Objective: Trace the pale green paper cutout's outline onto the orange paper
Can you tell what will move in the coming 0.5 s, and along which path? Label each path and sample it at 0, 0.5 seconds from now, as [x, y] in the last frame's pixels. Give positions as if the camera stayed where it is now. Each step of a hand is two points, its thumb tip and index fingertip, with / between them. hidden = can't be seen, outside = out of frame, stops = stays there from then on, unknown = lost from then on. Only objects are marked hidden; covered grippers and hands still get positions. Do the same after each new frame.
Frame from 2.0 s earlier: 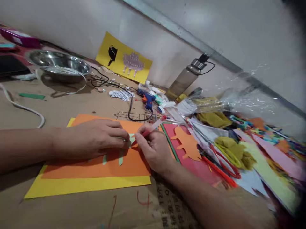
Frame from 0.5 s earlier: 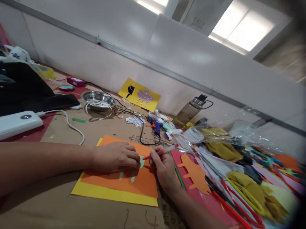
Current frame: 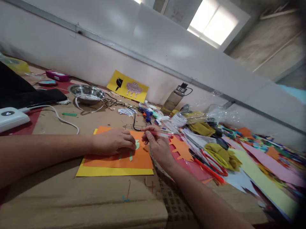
red and translucent pen: [158, 134] [149, 132]
right hand: [144, 129]/[144, 131] [138, 128]/[137, 128]

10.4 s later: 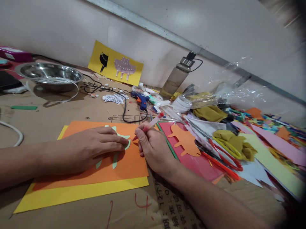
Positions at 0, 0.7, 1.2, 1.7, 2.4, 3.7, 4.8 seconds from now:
left hand: [108, 148]/[122, 157] [106, 148]/[127, 153] [106, 147]/[126, 153] [108, 147]/[127, 153] [109, 148]/[125, 156] stops

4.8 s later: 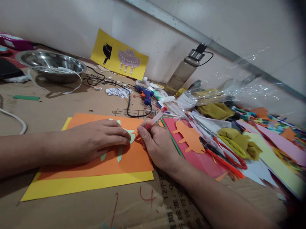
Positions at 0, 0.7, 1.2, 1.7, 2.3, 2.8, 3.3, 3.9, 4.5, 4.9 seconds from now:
red and translucent pen: [151, 123] [152, 124] [151, 125] [152, 124] [149, 124] [151, 125] [149, 125] [150, 125] [148, 125] [144, 126]
left hand: [116, 139]/[129, 150] [115, 139]/[127, 151] [115, 140]/[125, 152] [117, 140]/[125, 154] [118, 141]/[126, 152] [114, 140]/[124, 151] [115, 141]/[125, 152] [114, 144]/[126, 152] [109, 146]/[119, 158] [109, 147]/[120, 157]
right hand: [136, 125]/[139, 137] [136, 126]/[138, 139] [134, 128]/[137, 140] [136, 126]/[138, 138] [132, 129]/[135, 142] [135, 128]/[137, 140] [133, 129]/[135, 142] [132, 129]/[134, 141] [130, 130]/[134, 143] [127, 131]/[131, 143]

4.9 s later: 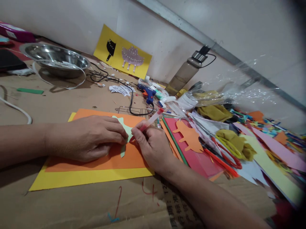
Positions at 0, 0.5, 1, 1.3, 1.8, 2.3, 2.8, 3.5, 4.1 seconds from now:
right hand: [131, 127]/[134, 140] [131, 127]/[134, 139] [128, 129]/[132, 141] [130, 127]/[133, 140] [132, 127]/[136, 139] [129, 129]/[131, 140] [128, 128]/[131, 141] [129, 129]/[132, 140] [126, 132]/[130, 144]

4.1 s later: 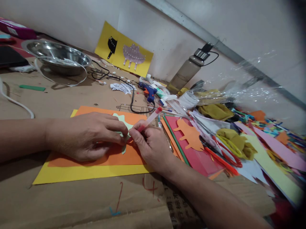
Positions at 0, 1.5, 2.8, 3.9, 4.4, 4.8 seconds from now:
left hand: [110, 143]/[121, 153] [105, 153]/[119, 156] stops
right hand: [127, 129]/[131, 141] [127, 129]/[132, 142] [127, 132]/[130, 144] [127, 129]/[132, 140] [133, 125]/[137, 136] [129, 127]/[133, 139]

